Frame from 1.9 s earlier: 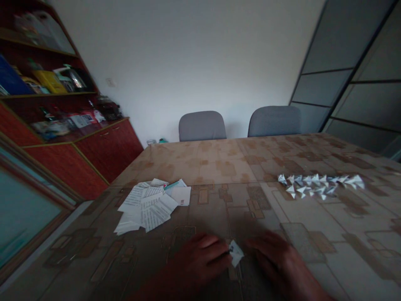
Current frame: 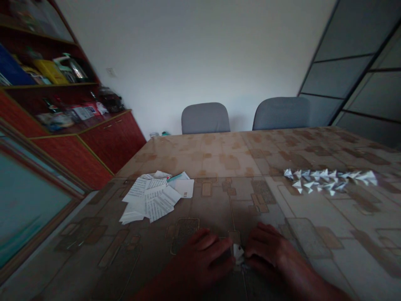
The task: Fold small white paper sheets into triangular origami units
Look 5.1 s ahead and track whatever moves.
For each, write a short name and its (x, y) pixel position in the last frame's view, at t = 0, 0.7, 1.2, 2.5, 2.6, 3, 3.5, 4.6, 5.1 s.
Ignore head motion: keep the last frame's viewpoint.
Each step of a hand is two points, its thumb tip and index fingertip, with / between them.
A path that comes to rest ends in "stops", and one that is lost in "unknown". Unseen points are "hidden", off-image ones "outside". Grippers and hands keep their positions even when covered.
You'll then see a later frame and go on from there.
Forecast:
left hand: (225, 264)/(232, 260) (229, 263)/(237, 253) (227, 264)/(235, 255) (231, 268)/(222, 269) (231, 269)/(223, 269) (229, 268)/(227, 265) (230, 266)/(220, 267) (224, 266)/(217, 265) (240, 254)/(231, 257)
right hand: (247, 257)/(251, 266) (250, 254)/(243, 255) (252, 253)/(245, 257) (257, 259)/(245, 252) (254, 257)/(246, 254) (249, 250)/(248, 252) (258, 270)/(245, 262) (251, 255)/(240, 247) (246, 248)/(245, 251)

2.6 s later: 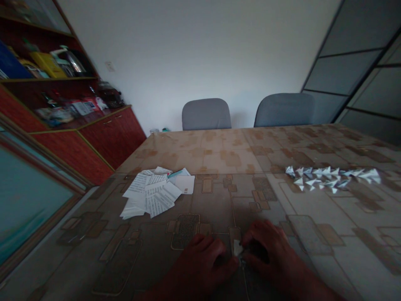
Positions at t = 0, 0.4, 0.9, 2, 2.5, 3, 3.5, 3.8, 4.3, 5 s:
small folded white paper: (238, 251) (239, 251) (239, 250) (236, 250) (237, 247) (237, 250) (238, 239) (235, 238) (237, 243) (237, 247)
left hand: (232, 264)/(223, 263) (229, 263)/(228, 260) (230, 261)/(220, 262) (225, 261)/(218, 259) (241, 250)/(232, 252) (235, 249)/(233, 259) (231, 242)/(227, 250) (227, 239)/(225, 248) (237, 249)/(232, 253) (227, 249)/(233, 244)
right hand: (254, 253)/(246, 249) (250, 246)/(248, 248) (259, 265)/(246, 258) (251, 251)/(241, 243) (247, 244)/(246, 247) (245, 244)/(243, 250) (243, 245)/(245, 254) (254, 236)/(248, 242) (241, 244)/(247, 255) (243, 248)/(246, 254)

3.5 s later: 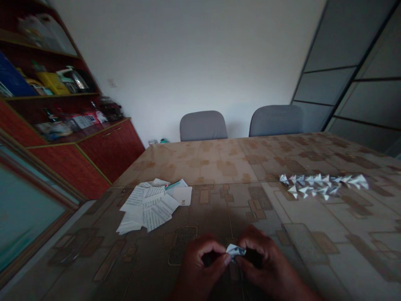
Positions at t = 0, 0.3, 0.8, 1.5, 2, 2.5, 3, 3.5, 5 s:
small folded white paper: (235, 251) (232, 250) (234, 255) (235, 260) (232, 254) (232, 263) stops
left hand: (228, 255)/(224, 264) (224, 251)/(222, 261) (234, 262)/(230, 267) (225, 262)/(230, 257) (227, 261)/(233, 255) (228, 263)/(232, 263) (225, 272)/(229, 273) (224, 277)/(231, 274) (225, 278)/(231, 275)
right hand: (241, 257)/(243, 266) (250, 247)/(245, 254) (238, 256)/(244, 267) (240, 261)/(244, 267) (235, 251)/(235, 255) (234, 262)/(240, 266) (235, 266)/(245, 273) (240, 261)/(240, 270) (244, 261)/(238, 262)

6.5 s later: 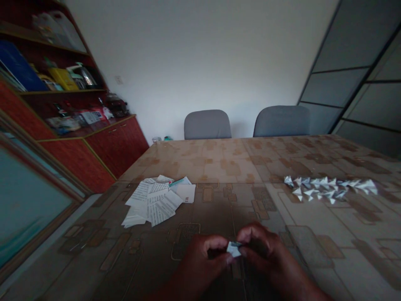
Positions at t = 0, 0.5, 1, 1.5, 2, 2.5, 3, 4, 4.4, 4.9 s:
small folded white paper: (234, 249) (235, 236) (235, 239) (240, 249) (236, 251) (233, 268) stops
left hand: (235, 258)/(238, 260) (238, 242)/(233, 243) (239, 245)/(234, 247) (241, 254)/(239, 249) (235, 244)/(231, 250) (230, 256)/(230, 256) (229, 280)/(231, 279) (227, 287)/(233, 277) stops
right hand: (243, 249)/(242, 250) (246, 239)/(248, 251) (249, 236)/(251, 252) (245, 248)/(247, 259) (242, 249)/(241, 250) (240, 258)/(238, 262) (242, 261)/(240, 270) (246, 262)/(241, 265) stops

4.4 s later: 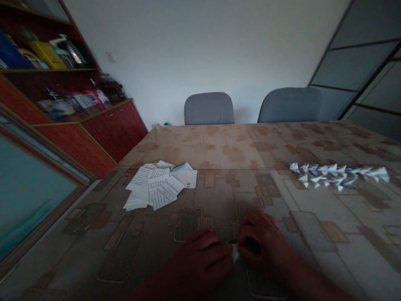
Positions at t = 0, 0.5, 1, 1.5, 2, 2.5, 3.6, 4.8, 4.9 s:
small folded white paper: (235, 252) (236, 250) (237, 249) (237, 250) (235, 247) (237, 232) (238, 244) (240, 234) (241, 236)
left hand: (227, 265)/(235, 259) (230, 266)/(237, 260) (233, 263)/(235, 259) (233, 262)/(235, 258) (226, 256)/(234, 246) (239, 233)/(229, 241) (235, 239)/(231, 247) (239, 249)/(234, 228) (244, 253)/(239, 237)
right hand: (247, 244)/(243, 247) (248, 246)/(242, 248) (249, 241)/(241, 237) (245, 236)/(241, 239) (245, 240)/(243, 243) (249, 227)/(246, 234) (243, 238)/(247, 252) (247, 233)/(252, 238) (247, 235)/(251, 240)

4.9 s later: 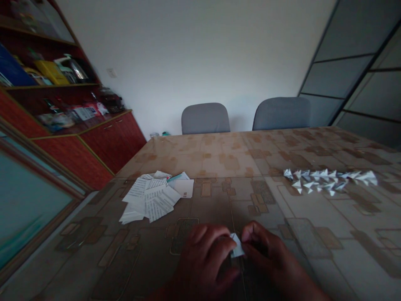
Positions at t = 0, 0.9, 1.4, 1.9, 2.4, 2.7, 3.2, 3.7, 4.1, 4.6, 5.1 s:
small folded white paper: (236, 246) (239, 255) (240, 253) (242, 254) (241, 251) (242, 252) (241, 251) (238, 251) stops
left hand: (239, 264)/(235, 247) (236, 259)/(234, 257) (238, 255)/(232, 262) (242, 260)/(241, 264) (232, 255)/(235, 256) (230, 255)/(234, 254) (230, 254)/(234, 254) (230, 251)/(231, 249) (236, 266)/(237, 261) (236, 262)/(236, 260) (233, 262)/(234, 262)
right hand: (243, 244)/(247, 249) (249, 250)/(239, 253) (250, 244)/(243, 251) (261, 254)/(251, 260) (258, 259)/(249, 262) (262, 252)/(254, 258) (254, 254)/(251, 256) (254, 254)/(251, 257) (254, 254)/(252, 258) (244, 257)/(250, 269) (245, 270)/(248, 270)

